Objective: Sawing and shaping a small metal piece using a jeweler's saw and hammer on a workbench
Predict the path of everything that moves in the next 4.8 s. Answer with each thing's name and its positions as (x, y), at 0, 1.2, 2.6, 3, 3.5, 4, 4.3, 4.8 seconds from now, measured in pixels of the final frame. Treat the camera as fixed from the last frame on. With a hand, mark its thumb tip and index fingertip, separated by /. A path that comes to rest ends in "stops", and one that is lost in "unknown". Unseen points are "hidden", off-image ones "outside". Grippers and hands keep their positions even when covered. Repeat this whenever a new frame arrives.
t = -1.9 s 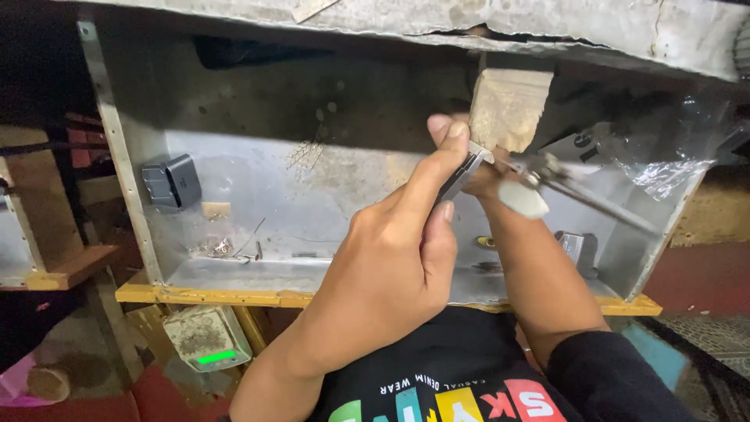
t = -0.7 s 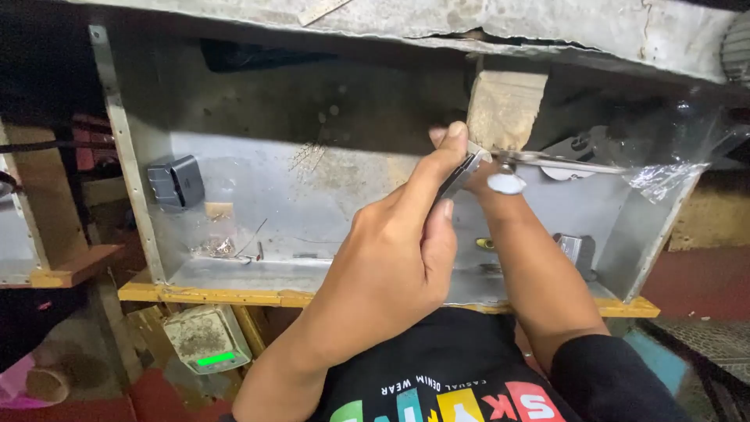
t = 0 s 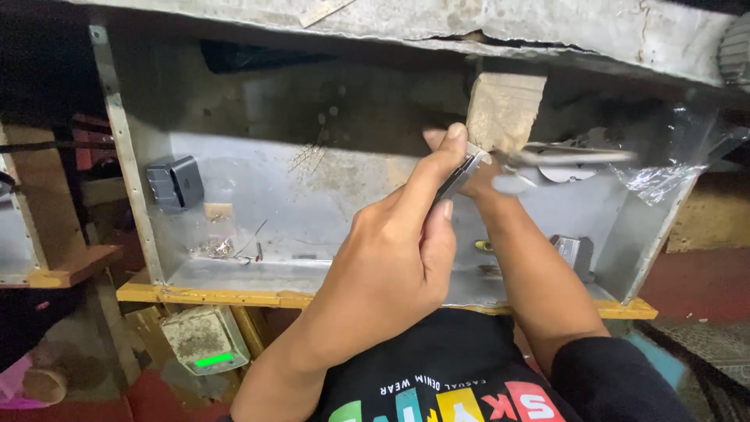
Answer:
jeweler's saw: (557, 162) (572, 168) (571, 138) (603, 146) (551, 122) (565, 124) (548, 170) (644, 189)
red-handled tweezers: (452, 183) (456, 181) (448, 182) (451, 184) (445, 185) (441, 184) (447, 186) (463, 234)
small metal strip: (480, 156) (486, 158) (487, 152) (490, 157) (487, 156) (488, 155) (489, 157) (488, 189)
left hand: (446, 213)/(465, 140) (441, 212)/(468, 142) (435, 209)/(474, 141) (439, 209)/(476, 142) (436, 208)/(475, 139) (433, 205)/(474, 134) (437, 208)/(474, 136) (452, 254)/(477, 191)
right hand: (439, 142)/(452, 142) (445, 141)/(462, 155) (445, 136)/(465, 146) (465, 129)/(473, 144) (456, 136)/(480, 160) (472, 144)/(487, 169) (480, 155)/(492, 180) (502, 190)/(495, 195)

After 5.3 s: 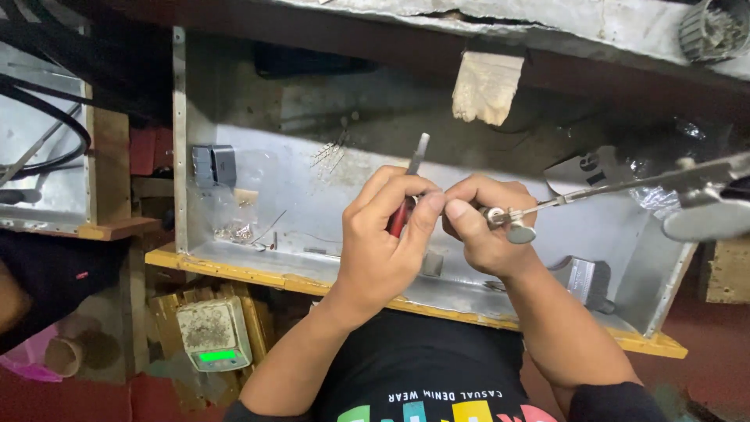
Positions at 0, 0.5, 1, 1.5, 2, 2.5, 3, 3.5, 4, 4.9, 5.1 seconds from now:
jeweler's saw: (633, 188) (605, 207) (592, 208) (604, 207) (607, 206) (615, 218) (576, 199) (587, 255) (616, 207) (622, 199) (603, 249)
red-handled tweezers: (409, 188) (388, 205) (391, 206) (399, 247) (415, 245) (452, 180) (452, 160) (447, 164) (456, 167) (465, 157) (462, 159)
small metal strip: (450, 186) (433, 224) (427, 232) (452, 202) (453, 200) (497, 132) (495, 111) (491, 144) (493, 132) (501, 123) (502, 109)
left hand: (437, 198)/(434, 196) (413, 210)/(408, 246) (413, 213)/(411, 248) (398, 267)/(413, 202) (415, 257)/(427, 197) (456, 193)/(473, 134) (456, 170)/(471, 115) (455, 173)/(462, 124) (459, 175)/(470, 123) (468, 166)/(480, 111) (467, 169)/(478, 116)
right hand: (453, 199)/(446, 213) (452, 215)/(438, 223) (444, 217)/(441, 230) (477, 195)/(476, 211) (477, 191)/(478, 209) (513, 153)/(505, 173) (481, 161)/(485, 166) (493, 166)/(490, 167) (506, 135)/(520, 179) (523, 128)/(521, 145) (495, 152)/(495, 170)

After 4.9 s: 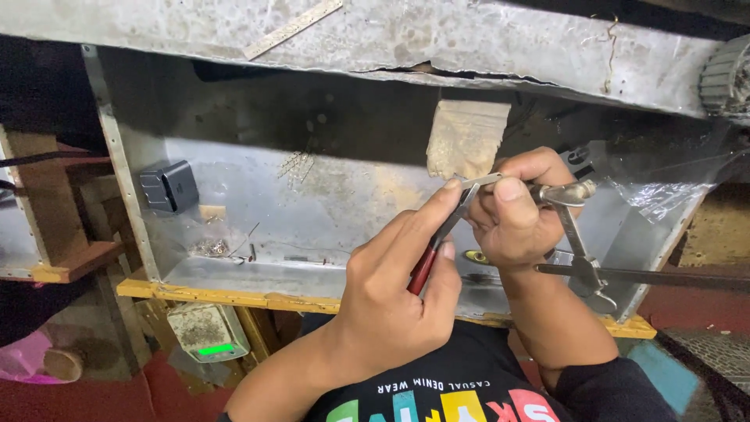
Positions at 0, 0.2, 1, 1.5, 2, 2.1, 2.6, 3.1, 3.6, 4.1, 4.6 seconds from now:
jeweler's saw: (609, 272) (585, 297) (565, 266) (554, 262) (564, 269) (528, 228) (538, 244) (650, 281) (635, 276) (629, 272) (617, 273)
red-handled tweezers: (438, 239) (435, 238) (435, 233) (437, 233) (436, 235) (435, 237) (439, 238) (455, 254) (464, 265) (371, 204) (375, 209)
small metal strip: (480, 181) (480, 179) (482, 177) (482, 177) (479, 178) (470, 181) (487, 180) (497, 196) (496, 216) hidden hidden
left hand: (443, 244)/(454, 188) (442, 244)/(453, 190) (444, 241)/(450, 189) (444, 241)/(453, 191) (441, 243)/(453, 194) (440, 244)/(452, 196) (445, 246)/(456, 200) (465, 261)/(472, 212) (465, 271)/(486, 224) (381, 223)/(374, 230) (383, 225)/(388, 225)
right hand: (506, 178)/(503, 190) (475, 184)/(476, 193) (456, 191)/(469, 195) (470, 165)/(484, 196) (460, 169)/(480, 195) (458, 168)/(480, 193) (448, 184)/(457, 182) (538, 203)/(523, 200) (528, 200)/(502, 201) (537, 182)/(542, 179) (524, 186)/(529, 182)

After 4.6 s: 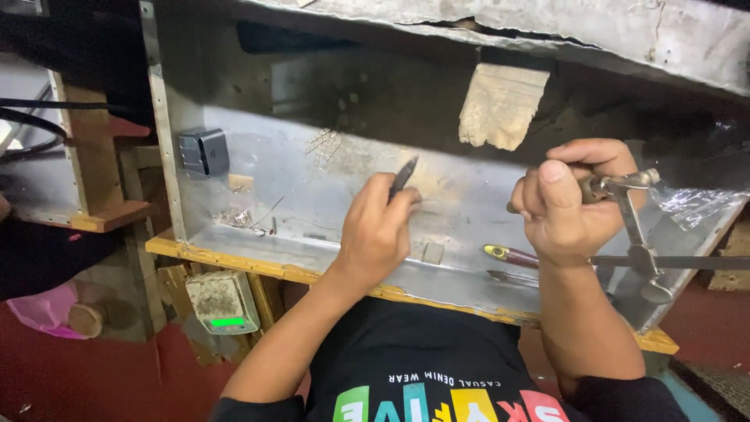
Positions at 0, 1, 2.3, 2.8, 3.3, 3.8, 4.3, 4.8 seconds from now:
jeweler's saw: (645, 256) (620, 279) (618, 271) (575, 192) (558, 214) (557, 236) (559, 252) (537, 212)
red-handled tweezers: (400, 183) (442, 179) (461, 230) (460, 205) (457, 198) (455, 193) (453, 194) (454, 199)
small metal strip: hidden (484, 203) (508, 189) (506, 149) (505, 146) (503, 143) (502, 144) (509, 145)
left hand: (406, 199)/(411, 200) (486, 203)/(470, 198) (464, 238)/(483, 183) (470, 211)/(483, 151) (463, 206)/(478, 150) (459, 206)/(475, 146) (457, 207)/(475, 147) (460, 213)/(479, 150)
right hand: (554, 163)/(559, 161) (511, 195)/(497, 199) (520, 190)/(510, 199) (487, 185)/(490, 190) (484, 175)/(475, 174) (479, 157)/(469, 158) (485, 151)/(472, 153) (481, 136)/(466, 139)

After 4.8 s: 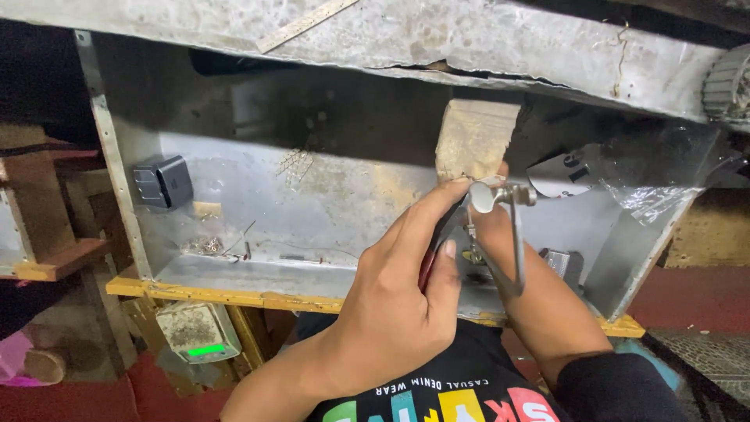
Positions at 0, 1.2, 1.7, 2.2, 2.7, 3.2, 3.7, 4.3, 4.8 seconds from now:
jeweler's saw: (513, 225) (546, 277) (505, 222) (516, 258) (507, 229) (511, 253) (511, 249) (535, 258) (495, 226)
red-handled tweezers: (438, 237) (441, 235) (440, 238) (440, 236) (439, 242) (439, 239) (424, 246) (395, 230) (391, 226)
small metal strip: (489, 181) (487, 181) (488, 180) (488, 180) (489, 184) (486, 183) (471, 189) (447, 180) (446, 181)
left hand: (445, 250)/(459, 186) (445, 250)/(459, 186) (447, 250)/(460, 188) (445, 250)/(460, 187) (443, 252)/(459, 188) (445, 251)/(463, 187) (433, 256)/(445, 194) (401, 245)/(426, 180) (392, 243)/(428, 178)
right hand: (454, 153)/(440, 154) (477, 166)/(461, 164) (472, 152)/(457, 149) (489, 160)/(473, 155) (485, 156)/(470, 150) (503, 147)/(487, 139) (484, 169)/(469, 159) (471, 172)/(462, 164) (433, 163)/(442, 187)

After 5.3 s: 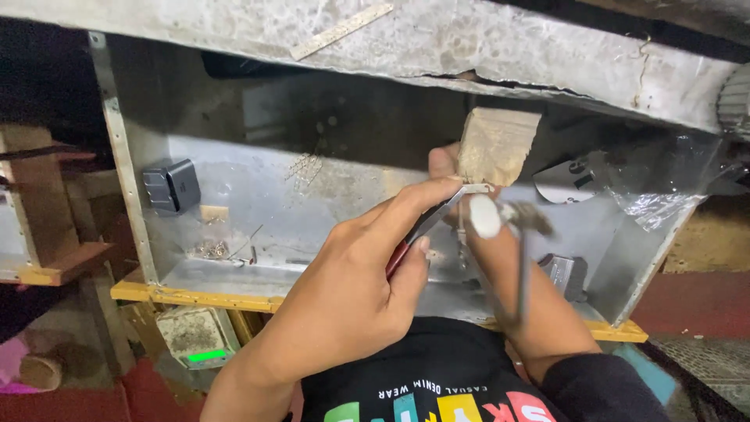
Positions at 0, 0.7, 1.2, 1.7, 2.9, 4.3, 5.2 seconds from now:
jeweler's saw: (520, 249) (493, 232) (519, 262) (510, 259) (567, 265) (520, 236) (518, 239)
left hand: (421, 247)/(459, 186) (417, 248)/(458, 190) (411, 247)/(456, 190) (410, 250)/(456, 193) (409, 250)/(455, 194) (418, 255)/(436, 182) (417, 245)/(437, 179)
right hand: (461, 201)/(455, 204) (442, 197)/(448, 201) (429, 210)/(451, 202) (436, 204)/(451, 199) (484, 156)/(466, 169) (428, 161)/(441, 196) (427, 164)/(433, 181)

